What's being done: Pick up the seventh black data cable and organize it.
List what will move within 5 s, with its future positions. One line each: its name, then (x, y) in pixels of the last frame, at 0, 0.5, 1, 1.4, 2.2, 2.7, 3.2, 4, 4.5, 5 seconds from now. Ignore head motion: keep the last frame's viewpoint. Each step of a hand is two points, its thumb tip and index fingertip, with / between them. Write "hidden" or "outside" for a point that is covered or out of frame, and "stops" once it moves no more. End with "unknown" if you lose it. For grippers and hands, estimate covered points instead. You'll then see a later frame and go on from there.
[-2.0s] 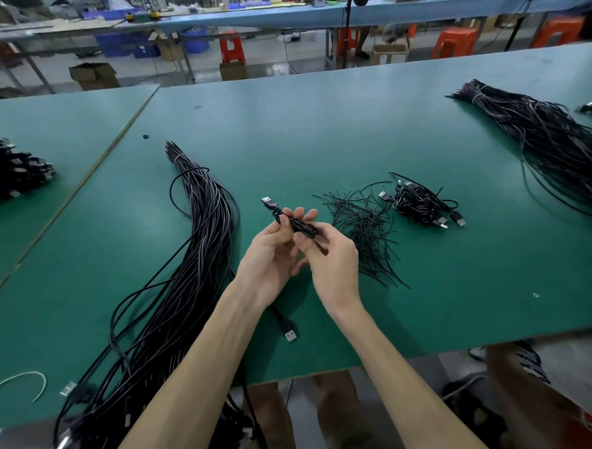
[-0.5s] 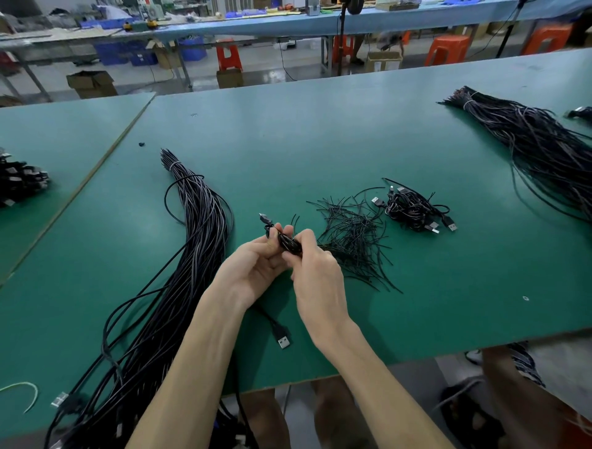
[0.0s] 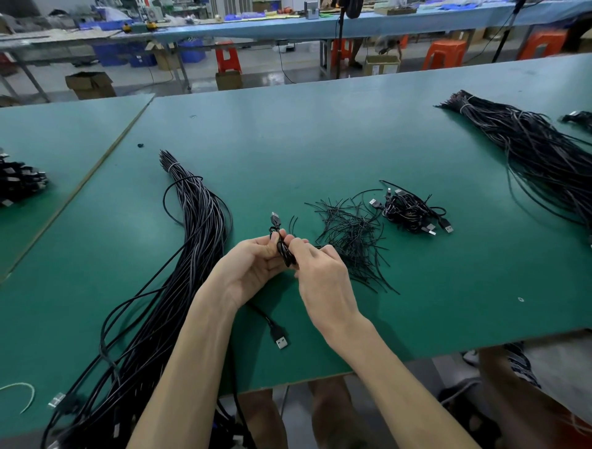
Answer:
black USB data cable: (284, 247) (282, 249) (281, 251) (285, 250) (293, 244) (292, 243) (295, 245) (298, 244) (305, 248) (305, 249)
left hand: (283, 240)/(290, 238) (284, 242)/(289, 241) (285, 246)/(289, 240) (285, 239)/(291, 239) (295, 244)/(304, 243) (295, 244)/(303, 238) (297, 247)/(306, 239) (298, 247)/(306, 233) (302, 252)/(314, 242) (301, 222)/(321, 242)
right hand: (302, 266)/(293, 250) (297, 259)/(289, 256) (303, 264)/(291, 256) (305, 264)/(296, 258) (305, 260)/(305, 259) (305, 251)/(307, 258) (307, 249)/(305, 264) (306, 249)/(309, 259) (311, 245)/(309, 261) (317, 247)/(313, 257)

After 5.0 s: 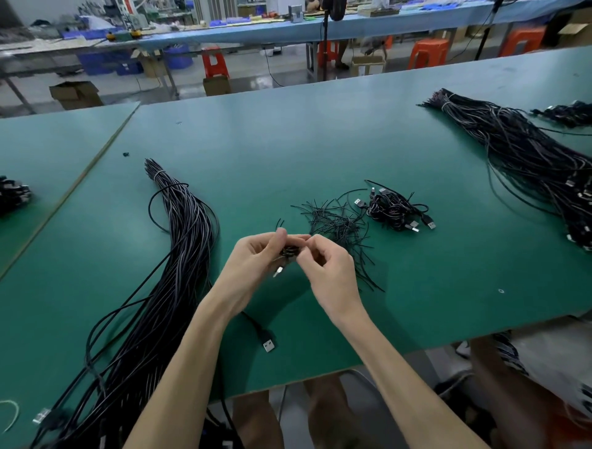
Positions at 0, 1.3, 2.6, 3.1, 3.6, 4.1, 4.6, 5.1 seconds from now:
left hand: (284, 225)/(306, 244) (276, 226)/(280, 231) (298, 251)/(294, 252) (292, 245)/(296, 234) (291, 232)/(286, 259) (292, 251)/(298, 243) (287, 227)/(277, 262) (291, 252)/(301, 237)

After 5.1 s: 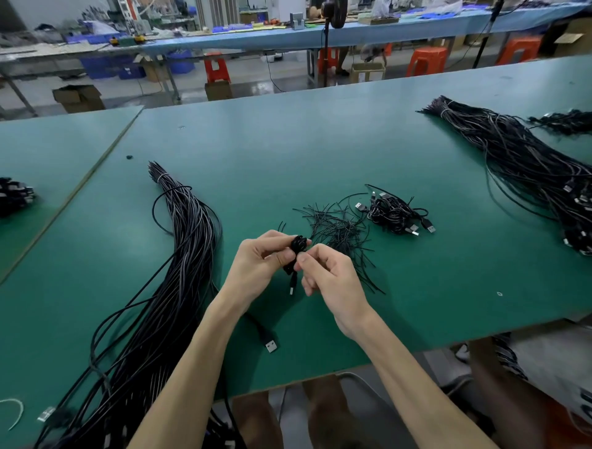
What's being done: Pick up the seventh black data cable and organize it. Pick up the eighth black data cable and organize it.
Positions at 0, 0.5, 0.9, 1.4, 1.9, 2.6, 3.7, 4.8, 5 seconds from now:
black USB data cable: (295, 252) (299, 246) (282, 239) (285, 241) (282, 244) (311, 254) (374, 205) (380, 214) (380, 214)
left hand: (293, 254)/(303, 239) (298, 249)/(301, 238) (284, 233)/(289, 233) (292, 241)/(292, 233) (286, 237)/(290, 234) (299, 252)/(298, 250) (372, 215)/(364, 214) (207, 236)/(192, 233) (197, 233)/(186, 235)
right hand: (302, 255)/(301, 270) (303, 248)/(299, 263) (279, 265)/(295, 247) (292, 266)/(302, 261) (289, 266)/(298, 261) (321, 242)/(324, 239) (300, 265)/(302, 261) (295, 259)/(297, 256) (296, 259)/(299, 256)

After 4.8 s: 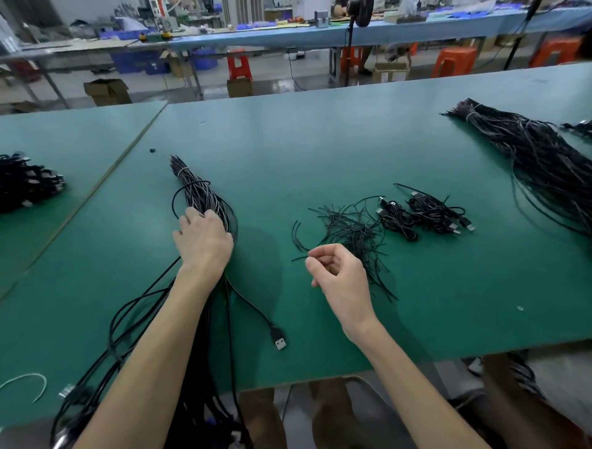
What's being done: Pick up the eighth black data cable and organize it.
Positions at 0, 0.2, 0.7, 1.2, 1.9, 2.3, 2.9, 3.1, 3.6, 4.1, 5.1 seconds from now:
black USB data cable: hidden (201, 217) (302, 233) (308, 262) (275, 235) (300, 239) (286, 248) (280, 238) (288, 234) (277, 247) (298, 260)
left hand: (223, 232)/(209, 228) (214, 228)/(203, 229) (320, 234)/(318, 237) (292, 270)/(283, 283) (253, 203)/(259, 199) (297, 229)/(319, 238) (292, 237)/(277, 225) (314, 243)/(315, 264) (286, 215)/(295, 245) (261, 206)/(273, 225) (300, 243)/(282, 278)
right hand: (308, 260)/(311, 257) (309, 260)/(312, 257) (324, 241)/(305, 253) (356, 243)/(340, 255) (299, 262)/(289, 265) (313, 251)/(318, 256) (317, 245)/(316, 251) (320, 246)/(315, 255) (299, 254)/(296, 241) (287, 271)/(285, 283) (315, 250)/(313, 252)

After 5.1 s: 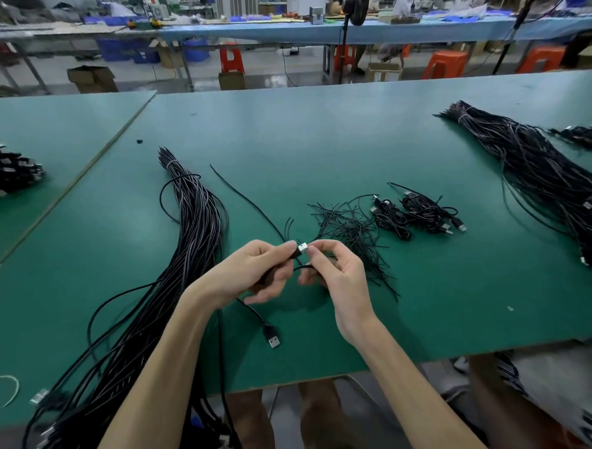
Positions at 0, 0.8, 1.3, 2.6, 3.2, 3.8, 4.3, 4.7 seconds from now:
black USB data cable: (292, 257) (295, 244) (272, 246) (264, 250) (293, 240) (300, 243) (263, 238) (286, 247)
left hand: (295, 240)/(276, 276) (284, 235)/(294, 246) (249, 208)/(263, 217) (252, 208)/(248, 244) (291, 242)/(283, 258) (298, 227)/(295, 264) (234, 204)/(248, 216) (286, 217)/(278, 259)
right hand: (310, 248)/(307, 250) (302, 252)/(300, 253) (278, 270)/(272, 282) (295, 260)/(292, 264) (307, 254)/(299, 241) (310, 248)/(309, 240) (282, 259)/(281, 280) (307, 247)/(307, 255)

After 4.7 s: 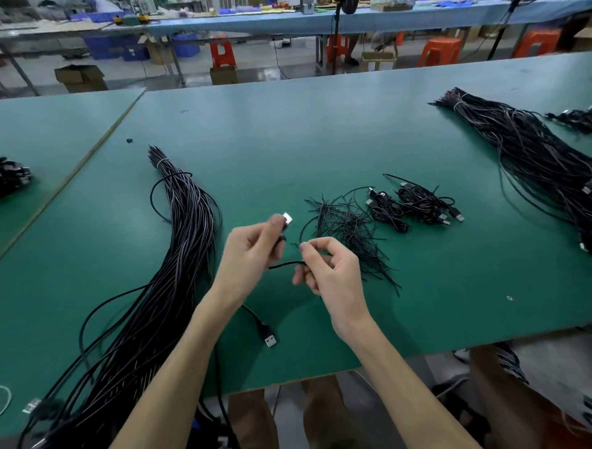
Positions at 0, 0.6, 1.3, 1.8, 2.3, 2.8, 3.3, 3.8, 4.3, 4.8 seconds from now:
black USB data cable: (280, 244) (284, 232) (251, 231) (285, 259) (281, 243) (276, 239) (277, 238) (286, 233) (288, 239) (288, 240)
left hand: (279, 214)/(273, 258) (281, 222)/(290, 228) (225, 196)/(232, 226) (294, 237)/(268, 270) (279, 224)/(283, 250) (267, 218)/(290, 224) (277, 225)/(289, 227) (279, 229)/(282, 228) (284, 231)/(296, 239) (281, 230)/(289, 238)
right hand: (303, 244)/(302, 252) (295, 250)/(295, 247) (274, 258)/(278, 281) (302, 252)/(303, 246) (300, 248)/(293, 247) (289, 254)/(296, 262) (288, 254)/(298, 266) (300, 244)/(288, 245) (304, 246)/(297, 248) (305, 245)/(301, 251)

